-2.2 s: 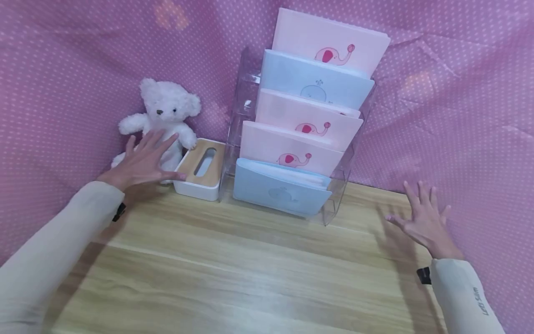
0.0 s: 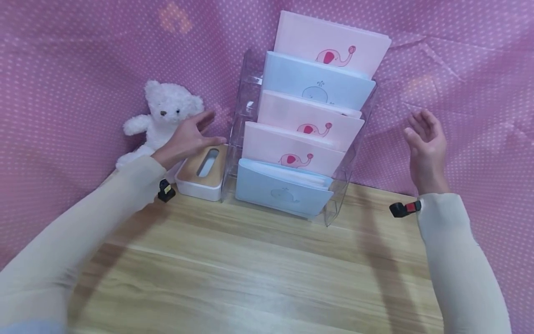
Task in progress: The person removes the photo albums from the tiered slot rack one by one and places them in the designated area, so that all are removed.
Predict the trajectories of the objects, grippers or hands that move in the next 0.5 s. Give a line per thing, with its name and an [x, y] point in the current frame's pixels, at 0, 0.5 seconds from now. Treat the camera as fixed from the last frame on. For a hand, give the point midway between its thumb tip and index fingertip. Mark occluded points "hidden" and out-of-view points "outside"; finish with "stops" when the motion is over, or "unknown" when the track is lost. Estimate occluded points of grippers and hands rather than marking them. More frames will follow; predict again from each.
left hand: [216, 125] [228, 123]
right hand: [409, 120] [397, 85]

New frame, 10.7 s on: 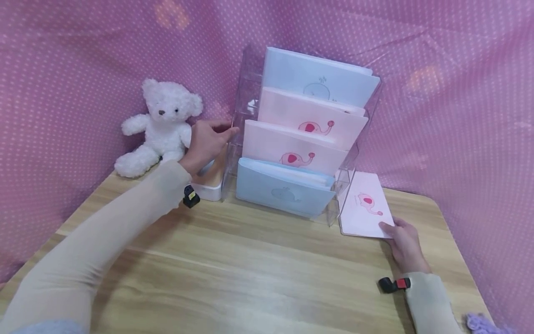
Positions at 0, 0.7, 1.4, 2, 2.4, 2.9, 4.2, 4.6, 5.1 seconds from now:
right hand: [379, 218] [380, 218] [396, 204] [420, 169] [426, 145] [427, 119] [380, 71] [368, 66] [361, 63]

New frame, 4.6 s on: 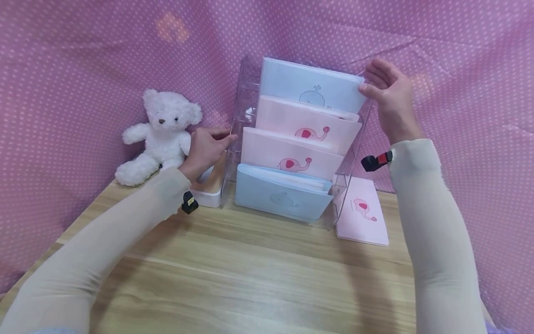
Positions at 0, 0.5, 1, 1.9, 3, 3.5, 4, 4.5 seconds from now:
blue photo album with whale: [313, 91] [313, 91] [311, 90] [309, 90] [309, 90] [309, 89] [324, 79] [338, 69]
right hand: [360, 73] [353, 71] [339, 76] [330, 84] [330, 82] [331, 78] [352, 64] [372, 53]

